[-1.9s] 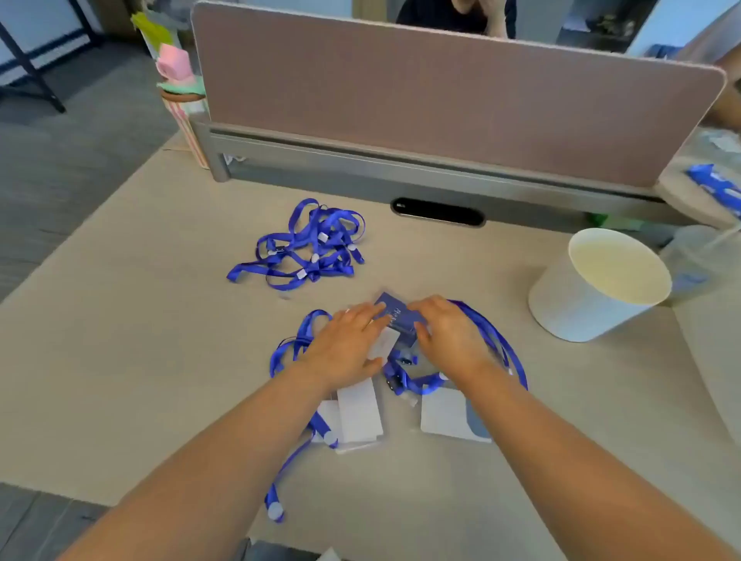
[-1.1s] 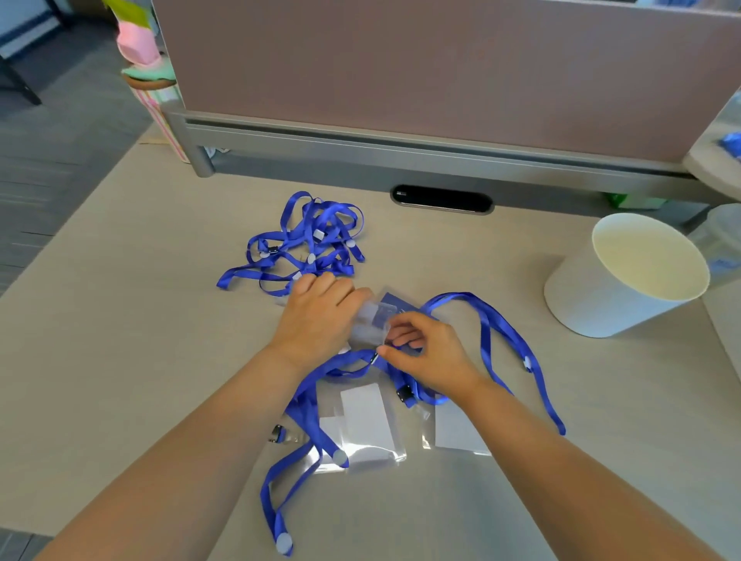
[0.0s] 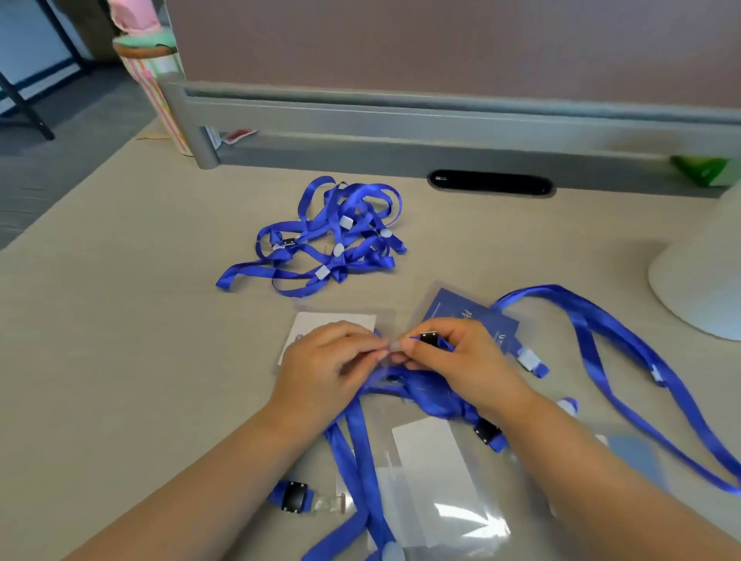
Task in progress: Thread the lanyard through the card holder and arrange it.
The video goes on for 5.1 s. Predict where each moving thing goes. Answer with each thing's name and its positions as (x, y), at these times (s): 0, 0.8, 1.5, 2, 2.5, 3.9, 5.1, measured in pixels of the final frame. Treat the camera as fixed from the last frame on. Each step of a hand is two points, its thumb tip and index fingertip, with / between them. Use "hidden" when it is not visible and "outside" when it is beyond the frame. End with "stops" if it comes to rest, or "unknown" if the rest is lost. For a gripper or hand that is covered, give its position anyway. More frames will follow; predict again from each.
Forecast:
clear card holder with printed white card: (330, 330) (354, 332) (355, 347) (357, 365) (356, 456) (544, 337) (456, 244)
wide blue lanyard with black buckle: (426, 387) (424, 408) (418, 428) (416, 451) (528, 422) outside hidden
left hand: (387, 348)/(391, 341) (383, 370)/(388, 364) (375, 364)/(386, 392) (373, 367)/(392, 308) (436, 397)/(445, 332) (636, 233)/(575, 277) (505, 176)/(488, 172)
right hand: (400, 344)/(393, 348) (398, 368)/(385, 363) (401, 368)/(389, 386) (401, 381)/(396, 403) (605, 251)/(582, 286) outside (585, 202)/(569, 191)

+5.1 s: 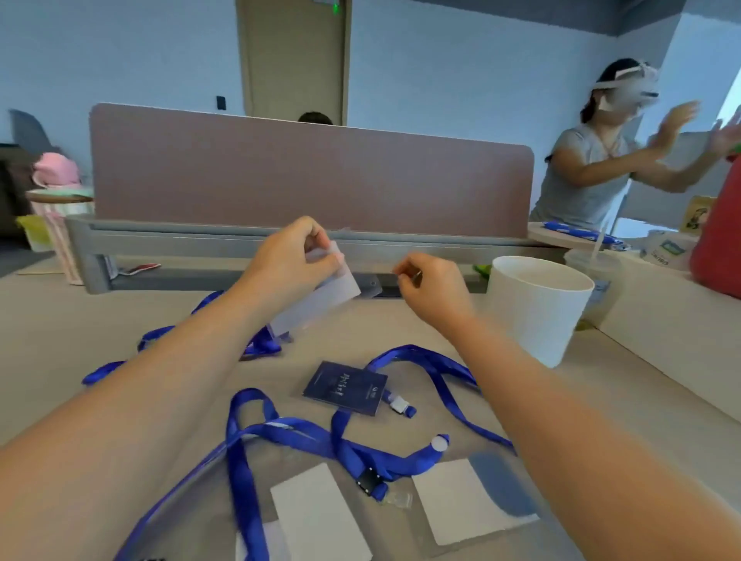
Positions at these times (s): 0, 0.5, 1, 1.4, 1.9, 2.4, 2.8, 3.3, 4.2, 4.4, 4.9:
clear card holder with printed white card: (317, 296) (92, 385) (86, 406) (101, 398) (94, 397) (98, 383) (70, 363) (50, 363) (36, 360) (38, 359) (23, 351)
thin blue lanyard with white clip: hidden hidden (166, 350) (179, 333) (195, 308) (223, 303) (205, 306) (162, 353) (129, 358) (123, 353) (110, 356)
tangled pile of blue lanyards: (249, 338) (249, 338) (249, 338) (210, 352) (200, 339) (209, 337) (187, 347) (186, 354) stops
left hand: (340, 246)/(329, 245) (101, 334)/(87, 343) (104, 352)/(82, 361) (137, 365)/(105, 355) (133, 358)/(93, 352) (136, 365)/(102, 339) (99, 335)/(62, 314) (92, 348)/(55, 320) (97, 365)/(52, 332) (88, 356)/(50, 333) (81, 340)/(29, 300)
right hand: (404, 272)/(395, 269) (225, 335)/(215, 333) (169, 371)/(166, 370) (186, 310)/(181, 319) (210, 247)/(197, 265) (215, 234)/(211, 253) (154, 218)/(158, 235) (127, 330)/(113, 317) (105, 351)/(88, 340) (110, 355)/(101, 330) (82, 356)/(84, 334)

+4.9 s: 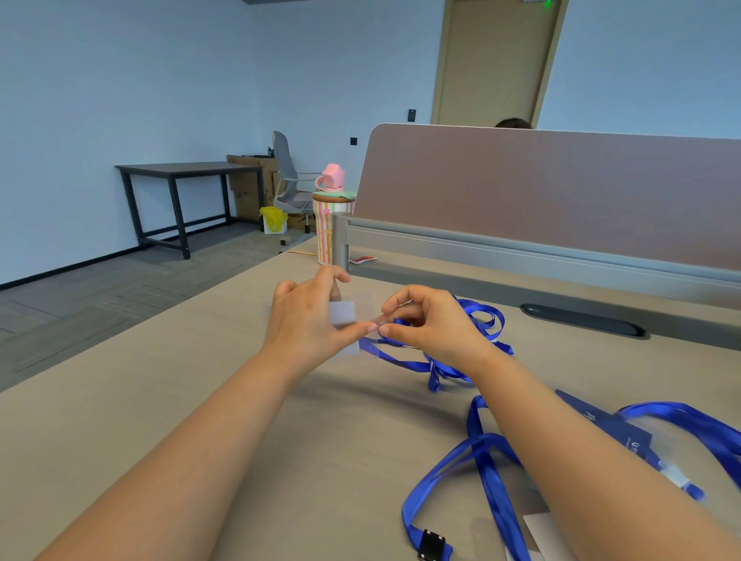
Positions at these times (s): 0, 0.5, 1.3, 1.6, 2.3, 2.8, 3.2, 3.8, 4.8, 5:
clear card holder with printed white card: (343, 317) (342, 317) (336, 324) (283, 340) hidden hidden hidden outside outside outside
thin blue lanyard with white clip: (396, 335) (395, 336) (390, 333) (406, 283) (319, 200) (150, 374) (86, 417) (177, 285) (181, 281) (192, 292)
left hand: (377, 317)/(350, 279) (383, 318)/(373, 306) (371, 311)/(367, 315) (346, 285)/(340, 303) (170, 229)/(141, 264) (26, 304)/(7, 336) outside (63, 387)/(15, 410) (131, 272)/(98, 301) (123, 273)/(119, 301)
right hand: (377, 330)/(383, 313) (379, 324)/(393, 307) (372, 314)/(389, 297) (404, 288)/(390, 279) (314, 139)/(296, 138) (198, 347)/(189, 304) (3, 386)/outside (193, 258)/(187, 257) (223, 268)/(218, 265) (228, 285)/(228, 265)

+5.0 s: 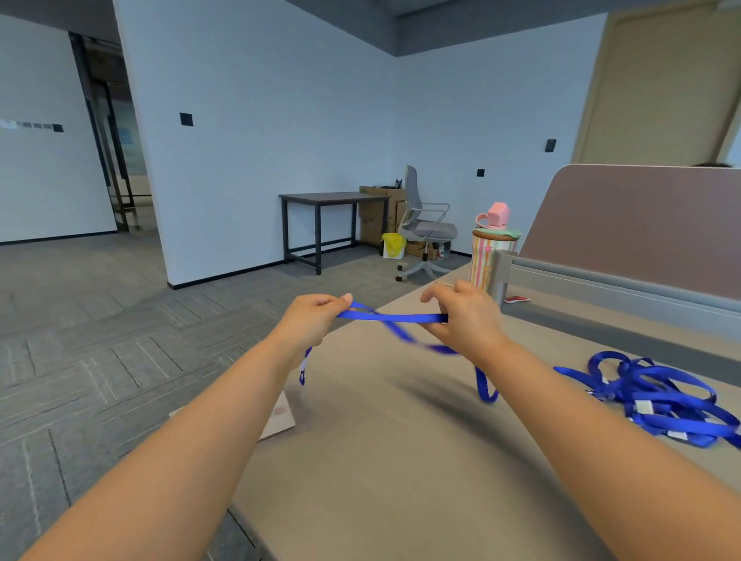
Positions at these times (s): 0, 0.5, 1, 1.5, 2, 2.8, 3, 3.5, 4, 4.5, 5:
thin blue lanyard with white clip: (396, 318) (397, 357) (386, 359) (410, 351) (412, 331) (452, 312) (451, 316) (456, 316) (453, 316) (448, 323) (418, 321)
left hand: (351, 295)/(347, 318) (361, 287)/(373, 313) (358, 302)/(358, 316) (358, 311)/(363, 315) (339, 318)/(344, 320) (447, 302)/(440, 320) (436, 300)/(431, 318) (429, 308)/(430, 321) (411, 323)/(412, 335) (411, 328)/(412, 340) (383, 322)/(388, 332)
right hand: (423, 315)/(422, 296) (392, 309)/(383, 319) (373, 314)/(368, 341) (379, 317)/(371, 324) (402, 316)/(405, 333) (457, 309)/(462, 322) (467, 316)/(463, 327) (489, 319)/(490, 323) (531, 292)/(535, 290) (529, 308)/(514, 305) (496, 318)/(480, 312)

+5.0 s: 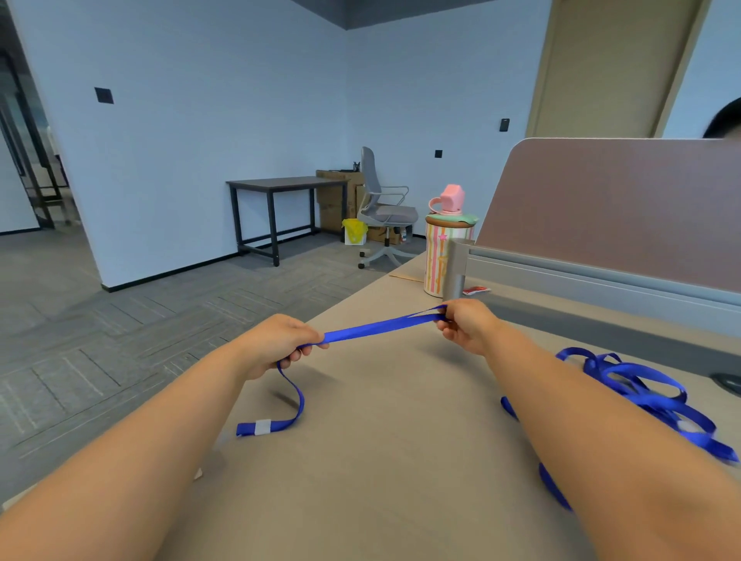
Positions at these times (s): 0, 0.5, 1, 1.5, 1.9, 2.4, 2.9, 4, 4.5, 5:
clear card holder with printed white card: (70, 537) (70, 537) (70, 537) (113, 535) (146, 522) (151, 508) (154, 474) (126, 486) hidden hidden
thin blue lanyard with white clip: (365, 331) (345, 342) (329, 368) (317, 362) (309, 360) (308, 357) (310, 352) (330, 341) stops
left hand: (320, 337)/(327, 349) (330, 346)/(331, 354) (293, 372)/(282, 371) (223, 446)/(201, 447) (221, 442)/(193, 438) (196, 436)/(196, 432) (186, 425)/(182, 423) (404, 405)/(402, 400) outside outside
right hand: (454, 320)/(437, 313) (367, 336)/(348, 325) (333, 344)/(343, 324) (305, 366)/(325, 360) (287, 370)/(316, 358) (288, 368)/(313, 341) (288, 362)/(303, 362) (446, 364)/(442, 363) outside outside

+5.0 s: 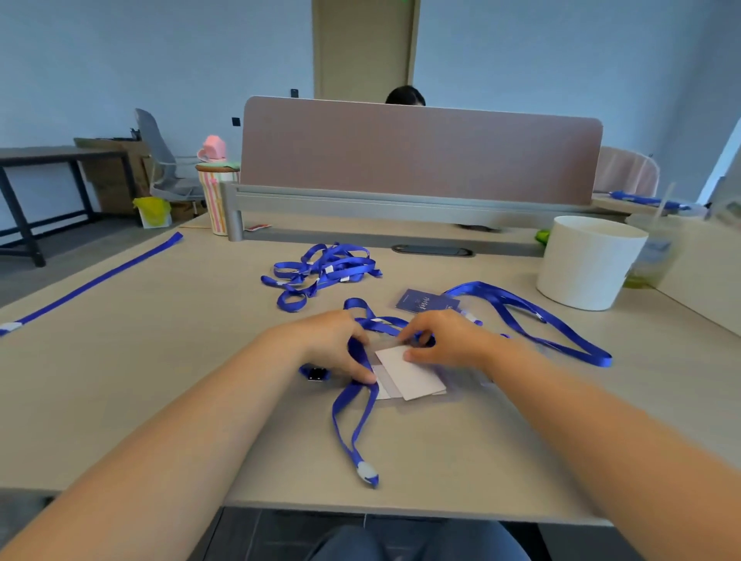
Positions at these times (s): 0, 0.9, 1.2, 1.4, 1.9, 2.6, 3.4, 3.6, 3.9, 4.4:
clear card holder with blank white card: (410, 372) (438, 367) (398, 283) (394, 274) (404, 280) (388, 237) (385, 249) (376, 246) (384, 253) (407, 277)
wide blue lanyard with round slider: (357, 399) (346, 396) (343, 374) (337, 367) (337, 369) (340, 372) (352, 370) (355, 369) stops
left hand: (376, 375)/(373, 341) (395, 329)/(397, 326) (389, 288)/(392, 288) (394, 273)/(395, 265) (385, 267)/(397, 268) (398, 276)/(391, 248) (408, 280)/(405, 270) (411, 285)/(413, 266) (413, 279)/(417, 263) (399, 281)/(408, 269)
right hand: (401, 354)/(396, 343) (417, 343)/(412, 332) (406, 296)/(412, 288) (405, 296)/(411, 285) (423, 276)/(413, 271) (410, 291)/(404, 282) (421, 284)/(414, 287) (422, 283)/(415, 286) (420, 280)/(416, 283) (414, 287)/(413, 291)

